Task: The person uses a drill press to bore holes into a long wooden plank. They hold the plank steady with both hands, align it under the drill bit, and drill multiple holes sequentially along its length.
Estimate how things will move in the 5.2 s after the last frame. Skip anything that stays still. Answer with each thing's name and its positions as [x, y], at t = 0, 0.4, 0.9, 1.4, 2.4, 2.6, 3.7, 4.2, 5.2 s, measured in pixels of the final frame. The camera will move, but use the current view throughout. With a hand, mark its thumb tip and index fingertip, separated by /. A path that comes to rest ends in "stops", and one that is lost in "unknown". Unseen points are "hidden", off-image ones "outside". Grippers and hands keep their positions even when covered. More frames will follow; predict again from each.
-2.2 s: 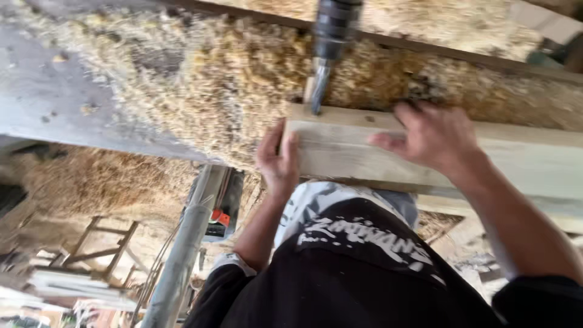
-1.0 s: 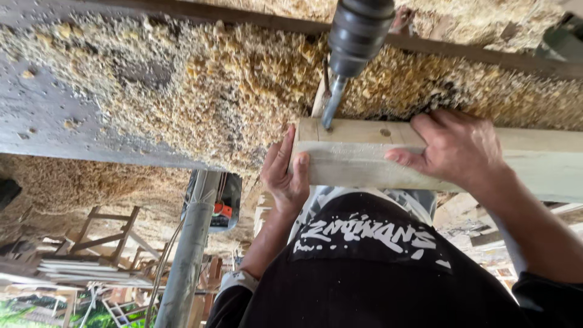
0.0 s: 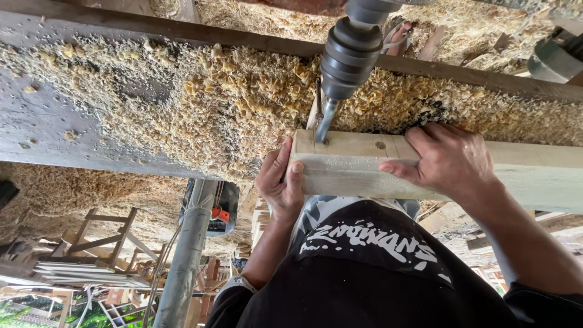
long pale wooden plank: [399, 186] [400, 184] [402, 184] [403, 183] [407, 181] [409, 181] [416, 175] [425, 167] [428, 164]
left hand: [297, 162]/[287, 140] [297, 163]/[288, 141] [299, 160]/[288, 136] [299, 159]/[288, 136] [302, 154]/[290, 132] [303, 155]/[291, 132] [310, 147]/[298, 123] [315, 136]/[303, 113] [317, 128]/[304, 104]
right hand: [390, 173]/[413, 137] [391, 173]/[416, 136] [392, 171]/[416, 134] [396, 167]/[413, 133] [401, 169]/[422, 138] [400, 168]/[423, 139] [407, 164]/[427, 132] [414, 151]/[438, 130] [415, 142]/[444, 123]

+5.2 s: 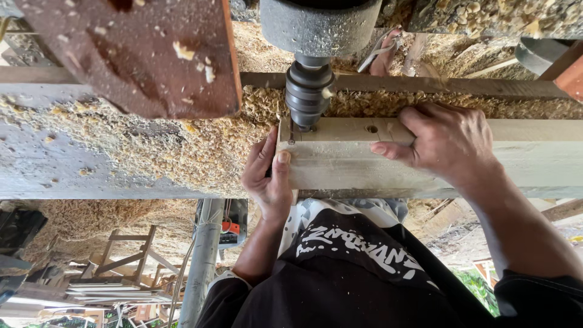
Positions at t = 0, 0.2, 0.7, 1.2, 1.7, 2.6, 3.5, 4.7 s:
long pale wooden plank: [394, 172] [396, 173] [389, 173] [367, 188] [366, 189] [366, 191] [369, 187] [372, 179]
left hand: [284, 152]/[271, 131] [286, 154]/[272, 132] [276, 155]/[265, 136] [269, 176]/[260, 158] [267, 182]/[260, 161] [264, 184]/[259, 159] [263, 178]/[258, 152] [269, 167]/[260, 142]
right hand: [381, 152]/[410, 128] [381, 155]/[410, 126] [377, 151]/[409, 130] [354, 170]/[381, 144] [353, 173]/[381, 143] [356, 177]/[382, 145] [359, 173]/[386, 140] [358, 162]/[386, 132]

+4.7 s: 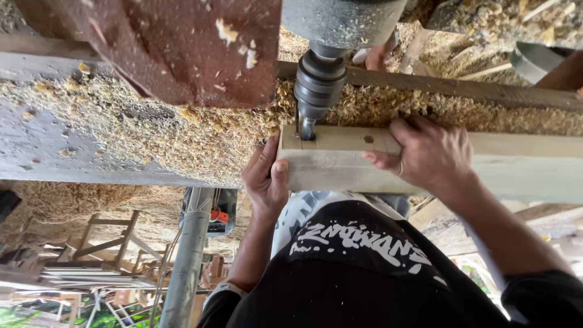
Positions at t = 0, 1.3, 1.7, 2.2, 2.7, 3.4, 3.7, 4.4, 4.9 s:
long pale wooden plank: [384, 179] [381, 179] [378, 175] [378, 176] [379, 176] [378, 174] [380, 174] [383, 169] [391, 161]
left hand: [282, 159]/[273, 132] [277, 165]/[274, 137] [277, 165]/[271, 133] [278, 163]/[270, 132] [278, 159]/[266, 131] [279, 156]/[267, 127] [279, 153]/[267, 124] [281, 143]/[270, 114] [284, 131]/[272, 102]
right hand: [371, 161]/[399, 133] [365, 164]/[395, 138] [368, 164]/[398, 138] [371, 164]/[400, 138] [369, 162]/[402, 138] [368, 159]/[401, 140] [371, 157]/[400, 133] [374, 152]/[402, 131] [380, 139]/[415, 128]

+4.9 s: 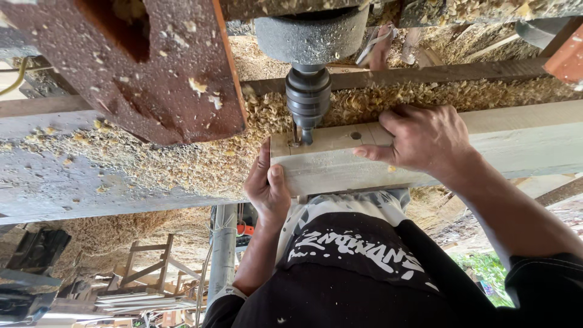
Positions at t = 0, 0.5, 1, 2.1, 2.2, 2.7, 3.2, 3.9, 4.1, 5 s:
long pale wooden plank: [377, 173] [379, 168] [379, 168] [379, 183] [379, 185] [378, 183] [380, 174] [385, 173] [383, 170] [385, 162]
left hand: [276, 165]/[263, 140] [276, 160]/[262, 136] [275, 159]/[260, 135] [284, 184]/[271, 160] [283, 185]/[270, 161] [282, 181]/[269, 158] [277, 170]/[264, 146] [280, 168]/[267, 142] [281, 170]/[268, 145] [281, 160]/[266, 133]
right hand: [364, 154]/[399, 135] [365, 147]/[401, 129] [367, 146]/[403, 127] [363, 170]/[392, 143] [363, 172]/[394, 145] [367, 168]/[396, 142] [364, 158]/[394, 135] [367, 157]/[397, 133] [368, 157]/[399, 129] [371, 147]/[407, 121]

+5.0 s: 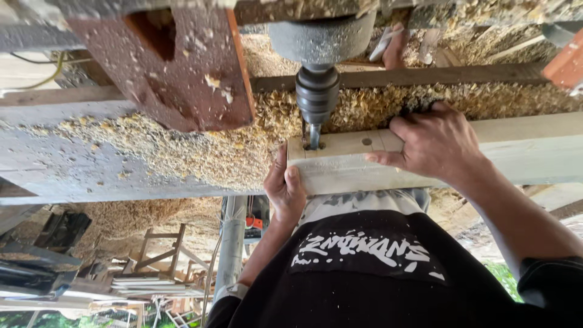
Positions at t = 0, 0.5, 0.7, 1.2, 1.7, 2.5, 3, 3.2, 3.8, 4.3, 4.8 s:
long pale wooden plank: [387, 176] [386, 174] [385, 173] [386, 172] [387, 173] [391, 170] [392, 170] [393, 170] [397, 175] [397, 182] [396, 180]
left hand: [292, 169]/[279, 144] [289, 167]/[278, 142] [288, 166]/[277, 141] [289, 166]/[278, 140] [289, 164]/[279, 138] [291, 161]/[279, 135] [291, 158]/[279, 132] [292, 157]/[280, 131] [295, 166]/[282, 138] [298, 174]/[286, 153] [299, 170]/[286, 148]
right hand: [374, 162]/[411, 139] [372, 158]/[408, 134] [371, 157]/[409, 134] [372, 157]/[408, 133] [373, 158]/[408, 134] [376, 154]/[415, 132] [380, 153]/[420, 135] [382, 152]/[423, 137] [380, 154]/[414, 137] [382, 166]/[410, 138] [387, 164]/[412, 140]

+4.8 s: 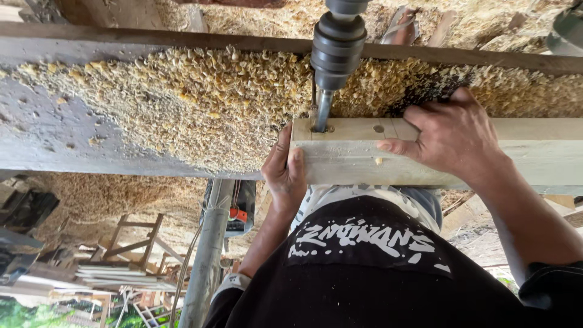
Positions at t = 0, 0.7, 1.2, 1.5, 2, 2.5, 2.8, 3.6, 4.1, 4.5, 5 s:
left hand: [296, 146]/[285, 123] [293, 143]/[282, 118] [296, 135]/[284, 109] [294, 145]/[283, 121] [293, 155]/[285, 126] [289, 159]/[284, 128] [285, 160]/[282, 129] [295, 158]/[279, 125] [307, 154]/[291, 123] [304, 158]/[295, 129] [301, 151]/[292, 122]
right hand: [390, 150]/[416, 131] [388, 147]/[423, 131] [391, 134]/[424, 126] [388, 147]/[426, 134] [381, 155]/[418, 137] [380, 158]/[418, 140] [378, 157]/[414, 134] [384, 152]/[411, 126] [390, 154]/[416, 126] [390, 155]/[424, 131] [391, 148]/[426, 132]

